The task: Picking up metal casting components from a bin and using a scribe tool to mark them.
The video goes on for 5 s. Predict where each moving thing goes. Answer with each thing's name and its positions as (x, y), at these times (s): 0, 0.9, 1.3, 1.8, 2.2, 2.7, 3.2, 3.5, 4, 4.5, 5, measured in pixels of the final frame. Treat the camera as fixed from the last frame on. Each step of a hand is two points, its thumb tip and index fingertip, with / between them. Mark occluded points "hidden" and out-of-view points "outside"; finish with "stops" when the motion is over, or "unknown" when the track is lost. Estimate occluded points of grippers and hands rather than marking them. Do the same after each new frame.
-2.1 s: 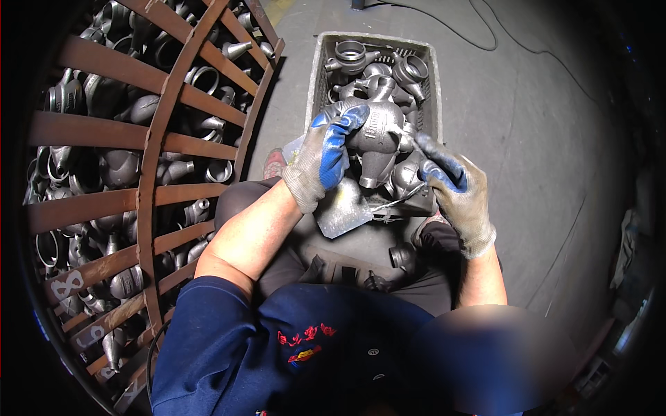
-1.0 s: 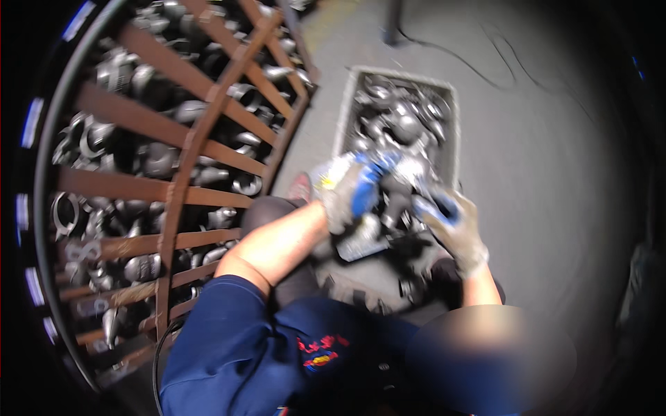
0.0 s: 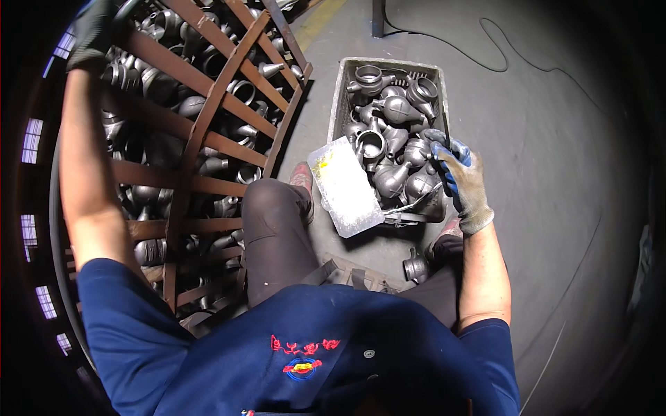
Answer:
metal scribe tool: (447, 133) (467, 125) (468, 119) (471, 120) (473, 123) (473, 122) (473, 122) (475, 122) (475, 119) (466, 123) (467, 124)
gray metal casting: (399, 109) (403, 103) (406, 121) (405, 124) (407, 130) (408, 127) (408, 132) (408, 135) (407, 132) stops
right hand: (434, 149)/(430, 136) (453, 140)/(444, 133) (457, 138)/(445, 133) (446, 135)/(442, 126) (452, 138)/(447, 132) (448, 136)/(446, 125) (453, 135)/(446, 128) (457, 128)/(451, 140) (458, 129)/(448, 125) (447, 138)/(444, 136) (452, 131)/(444, 132)

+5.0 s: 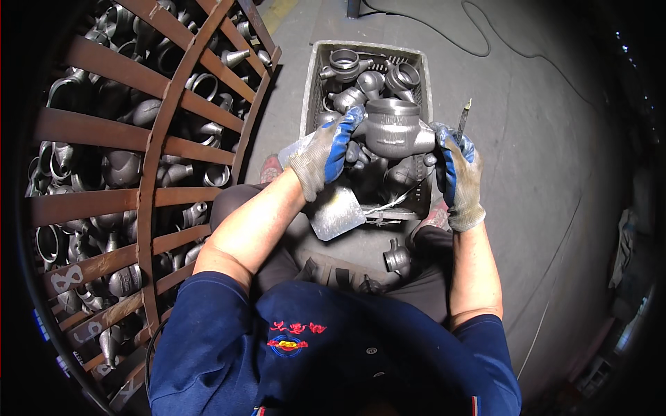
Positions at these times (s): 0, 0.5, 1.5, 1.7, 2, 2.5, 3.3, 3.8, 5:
metal scribe tool: (462, 124) (467, 131) (419, 130) (429, 128) (437, 124) (436, 123) (469, 117) (459, 120) (466, 115)
gray metal casting: hidden hidden (347, 139) (347, 139) (347, 139) (355, 145) (411, 136) (404, 144) (392, 133)
right hand: (446, 131)/(435, 131) (436, 143)/(435, 131) (416, 147)/(409, 134) (426, 145)/(417, 130) (433, 148)/(421, 136) (426, 148)/(418, 139) (444, 137)/(437, 127) (428, 140)/(429, 129) (449, 129)/(432, 124)

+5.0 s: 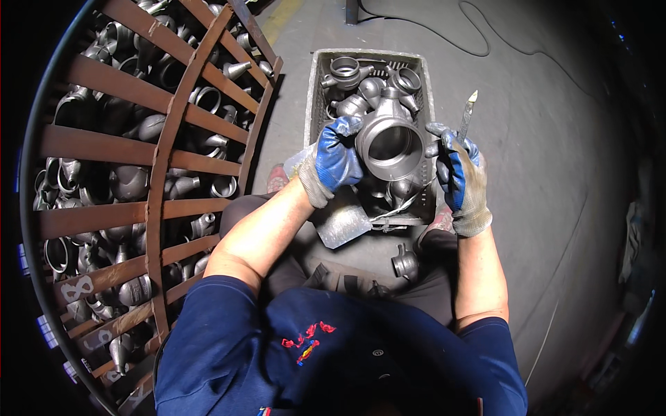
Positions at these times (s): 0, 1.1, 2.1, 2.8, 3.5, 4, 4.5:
metal scribe tool: (466, 119) (432, 137) (405, 133) (401, 134) (408, 132) (398, 138) (403, 142)
gray metal casting: (390, 142) (357, 127) (354, 126) (358, 127) stops
left hand: (360, 119)/(393, 112) (337, 97)/(382, 96) (390, 167)/(382, 112) (386, 164)/(380, 112) (389, 160)/(385, 114) (338, 104)/(382, 106) (340, 101)/(383, 101)
right hand: (450, 134)/(433, 129) (410, 159)/(406, 146) (418, 158)/(414, 140) (411, 158)/(413, 132) (420, 158)/(421, 134) (412, 161)/(412, 136) (417, 163)/(417, 146)

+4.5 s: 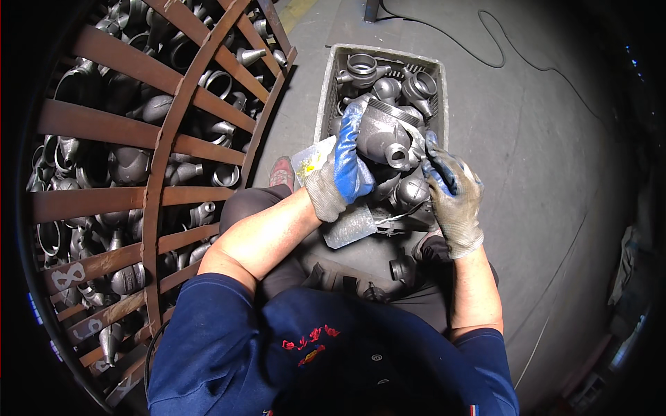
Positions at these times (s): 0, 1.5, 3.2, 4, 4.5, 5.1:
metal scribe tool: (419, 149) (435, 122) (460, 141) (476, 135) (488, 133) (486, 133)
gray metal casting: (389, 134) (399, 154) (394, 130) (404, 119) (414, 132) (412, 134)
left hand: (360, 100)/(404, 105) (384, 114)/(417, 121) (364, 96)/(410, 102) (367, 97)/(383, 85) (375, 100)/(385, 106) (368, 98)/(382, 111)
right hand: (431, 171)/(433, 154) (419, 150)/(428, 127) (434, 158)/(426, 147) (445, 152)/(443, 135) (472, 143)/(453, 139) (466, 146)/(452, 142)

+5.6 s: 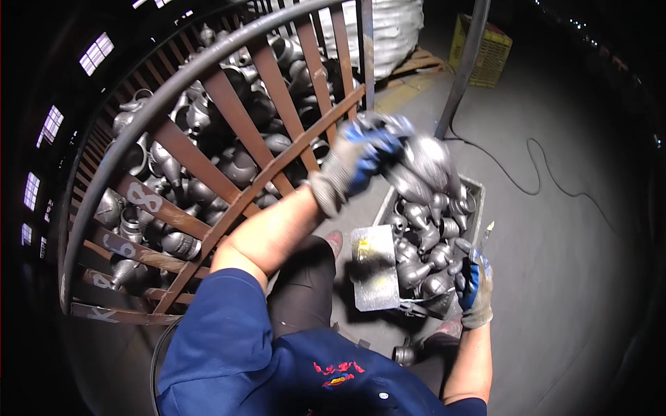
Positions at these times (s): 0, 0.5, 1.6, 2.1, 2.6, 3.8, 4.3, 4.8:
metal scribe tool: (484, 241) (482, 232) hidden hidden (515, 255) (475, 236) (491, 232) (488, 227)
gray metal casting: (421, 168) (380, 146) (430, 250) (430, 261) (458, 240) (433, 235) (427, 250) (427, 251)
left hand: (398, 138)/(404, 132) (335, 123)/(345, 123) (422, 233)/(429, 222) (436, 233)/(438, 233) (444, 224)/(455, 229) (422, 199)/(453, 214) (435, 214)/(457, 223) (430, 210)/(455, 225)
right hand: (472, 253)/(460, 245) (456, 259)/(459, 242) (438, 261)/(456, 240) (443, 266)/(459, 250) (487, 252)/(492, 242) (448, 246)/(471, 228) (465, 246)/(472, 232) (470, 244)/(470, 232)

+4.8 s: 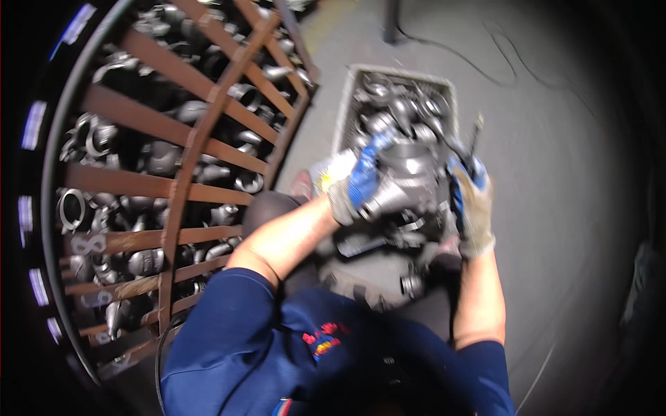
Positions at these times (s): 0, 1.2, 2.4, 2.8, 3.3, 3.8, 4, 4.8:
metal scribe tool: (473, 140) (498, 160) (510, 158) (514, 163) (509, 154) (508, 156) (506, 159) (491, 167)
gray metal casting: (375, 89) (375, 89) (435, 170) (452, 153) (443, 159) (444, 160) (442, 159) (445, 143)
left hand: (395, 132)/(431, 144) (387, 58)/(384, 49) (410, 148)/(421, 135) (411, 155)/(429, 141) (411, 136)/(421, 135) (412, 133)/(420, 138) (407, 124)/(417, 132) (401, 125)/(423, 126)
right hand: (455, 164)/(453, 148) (477, 173)/(474, 157) (479, 164)/(472, 157) (492, 159)/(483, 152) (487, 155)/(476, 157) (488, 162)/(477, 164) (490, 170)/(476, 165) (477, 172)/(448, 170)

